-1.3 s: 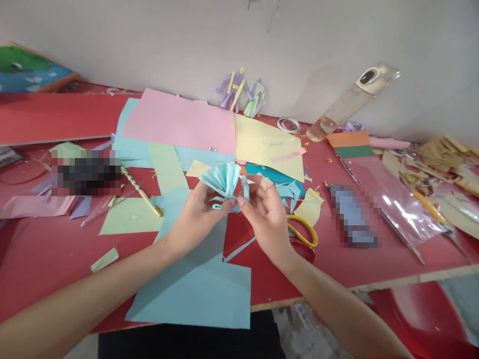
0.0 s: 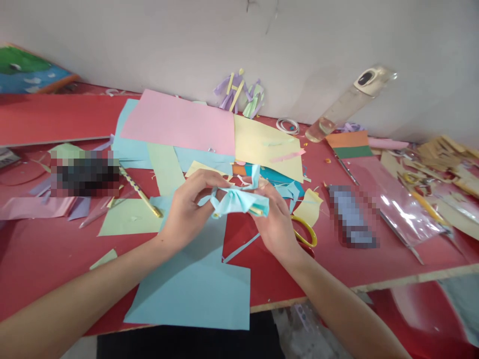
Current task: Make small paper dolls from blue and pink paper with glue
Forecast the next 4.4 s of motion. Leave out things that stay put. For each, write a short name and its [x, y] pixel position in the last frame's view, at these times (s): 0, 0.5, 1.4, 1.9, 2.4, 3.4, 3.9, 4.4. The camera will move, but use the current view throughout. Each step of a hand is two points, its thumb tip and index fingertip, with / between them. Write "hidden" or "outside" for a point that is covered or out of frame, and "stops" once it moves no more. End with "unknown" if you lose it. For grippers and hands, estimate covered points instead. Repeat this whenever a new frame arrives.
light blue pleated paper doll: [238, 200] [241, 207] [240, 200] [239, 192] [240, 188] [229, 162] [230, 168] [232, 171]
white glue bottle with yellow label: hidden hidden hidden hidden hidden [269, 181] [279, 201] [273, 207]
left hand: [221, 195]/[231, 192] [211, 192]/[236, 188] [229, 189]/[227, 179] [225, 187]/[226, 167] [225, 180]/[225, 181] [221, 179]/[214, 170] [228, 183]/[222, 179] [229, 186]/[223, 180]
right hand: [257, 187]/[244, 180] [254, 199]/[247, 179] [244, 193]/[243, 179] [256, 186]/[253, 174] [260, 182]/[260, 172] [265, 187]/[268, 180] [262, 199]/[269, 185] [256, 206]/[264, 191]

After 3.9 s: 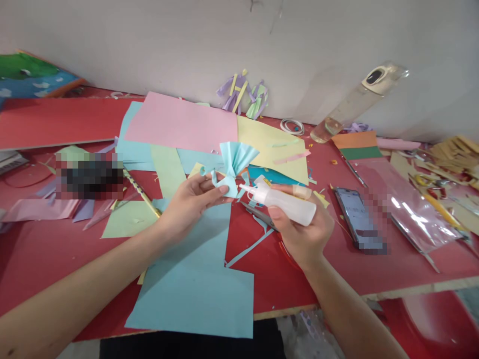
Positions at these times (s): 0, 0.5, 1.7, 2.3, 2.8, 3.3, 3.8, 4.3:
light blue pleated paper doll: [233, 171] [235, 173] [238, 176] [241, 180] [234, 172] [234, 179] stops
white glue bottle with yellow label: [284, 204] [277, 211] [274, 218] [274, 218] [274, 218] [285, 189] [262, 206] [262, 210]
left hand: [231, 185]/[225, 181] [232, 188]/[226, 182] [235, 191]/[232, 185] [235, 195]/[234, 188] [231, 187]/[227, 180] [234, 192]/[225, 190] [233, 194]/[223, 191] [231, 188]/[223, 190]
right hand: [266, 203]/[273, 188] [260, 210]/[268, 194] [257, 213]/[268, 197] [257, 214]/[267, 200] [258, 215]/[267, 201] [258, 203]/[277, 183] [248, 212]/[246, 198] [248, 216]/[245, 202]

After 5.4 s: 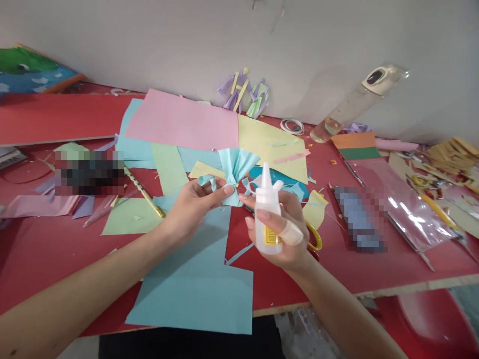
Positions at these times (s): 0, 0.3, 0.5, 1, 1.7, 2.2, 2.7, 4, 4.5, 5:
light blue pleated paper doll: [234, 176] [235, 177] [237, 179] [240, 182] [236, 176] [234, 174] [226, 171] [234, 183] [227, 185] [227, 185]
white glue bottle with yellow label: [268, 214] [266, 218] [266, 216] [267, 211] [278, 204] [263, 205] [308, 193] [288, 178] [283, 195] [291, 194]
left hand: [234, 187]/[225, 189] [233, 189]/[226, 190] [236, 192]/[230, 192] [240, 197]/[233, 195] [236, 190]/[226, 189] [234, 188]/[225, 186] [230, 191]/[218, 184] [220, 200]/[229, 195] [255, 244]/[261, 247] [251, 249]/[256, 254]
right hand: [251, 216]/[251, 205] [252, 217]/[249, 207] [250, 218]/[248, 210] [252, 214]/[251, 201] [260, 211]/[263, 195] [251, 213]/[247, 196] [273, 206]/[302, 194] [311, 199]/[294, 172] [269, 262]/[286, 189] [262, 261]/[295, 194]

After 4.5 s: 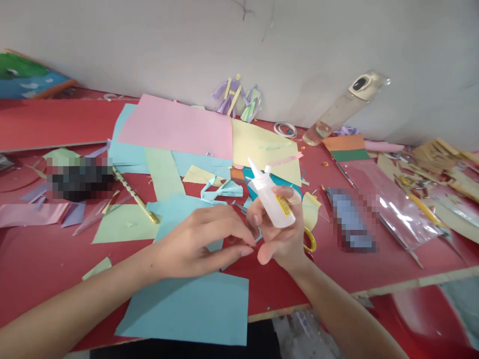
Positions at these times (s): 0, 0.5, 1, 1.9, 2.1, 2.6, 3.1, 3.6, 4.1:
white glue bottle with yellow label: [274, 198] [281, 198] [267, 199] [270, 196] [270, 197] [269, 201] [269, 204] [259, 213] [263, 209]
left hand: [248, 248]/[254, 251] [245, 254]/[250, 258] [239, 251]/[243, 264] [233, 244]/[238, 255] [237, 243]/[239, 249] [229, 242]/[230, 251] [232, 241]/[231, 251] [221, 250]/[222, 257] [217, 242]/[220, 251]
right hand: [262, 266]/[277, 193] [255, 265]/[285, 198] [247, 264]/[268, 199] [246, 252]/[269, 195] [245, 252]/[268, 195] [239, 249]/[259, 202] [239, 245]/[256, 207] [235, 243]/[237, 223] [239, 236]/[241, 216]

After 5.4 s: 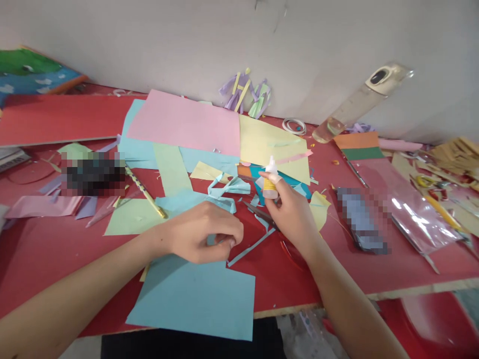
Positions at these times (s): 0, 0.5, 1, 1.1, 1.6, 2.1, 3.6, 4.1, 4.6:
light blue pleated paper doll: [230, 186] [232, 187] [234, 186] [232, 173] [231, 228] [231, 227] [247, 195] [248, 197] [247, 200]
white glue bottle with yellow label: [271, 182] [263, 184] [257, 188] [259, 189] [257, 183] stops
left hand: [222, 243]/[224, 252] [212, 191]/[208, 201] [210, 182]/[218, 183] [207, 169]/[215, 168] [229, 194]/[233, 197] [231, 184]/[236, 190] [226, 187]/[222, 207] [237, 195]/[236, 189] [234, 197]/[235, 194]
right hand: [269, 195]/[259, 174] [258, 199]/[252, 181] [266, 190]/[260, 192] [268, 190]/[264, 194] [256, 200]/[254, 209] [243, 208]/[246, 213] [263, 195]/[263, 179] [263, 197]/[263, 186] [260, 201]/[257, 192]

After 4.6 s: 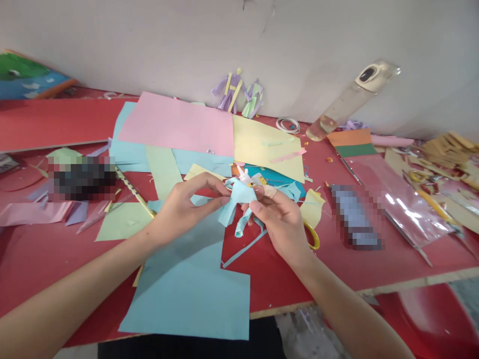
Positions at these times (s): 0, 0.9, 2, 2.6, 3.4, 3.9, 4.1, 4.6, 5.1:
light blue pleated paper doll: [238, 200] [229, 193] [226, 224] [222, 227] [216, 224] [214, 203] [210, 189] [217, 187] [217, 188]
left hand: [226, 197]/[226, 195] [228, 192]/[230, 184] [233, 207]/[241, 199] [227, 207]/[235, 208] [223, 200]/[230, 199] [204, 195]/[219, 195] [206, 194]/[218, 191] [206, 202]/[216, 202] [212, 209]/[212, 214]
right hand: [252, 201]/[249, 192] [244, 224]/[235, 203] [242, 205]/[243, 206] [236, 209]/[235, 206] [241, 203]/[243, 209] [238, 209]/[232, 204] [235, 213]/[226, 201] [226, 233]/[216, 201] [227, 229]/[218, 202]

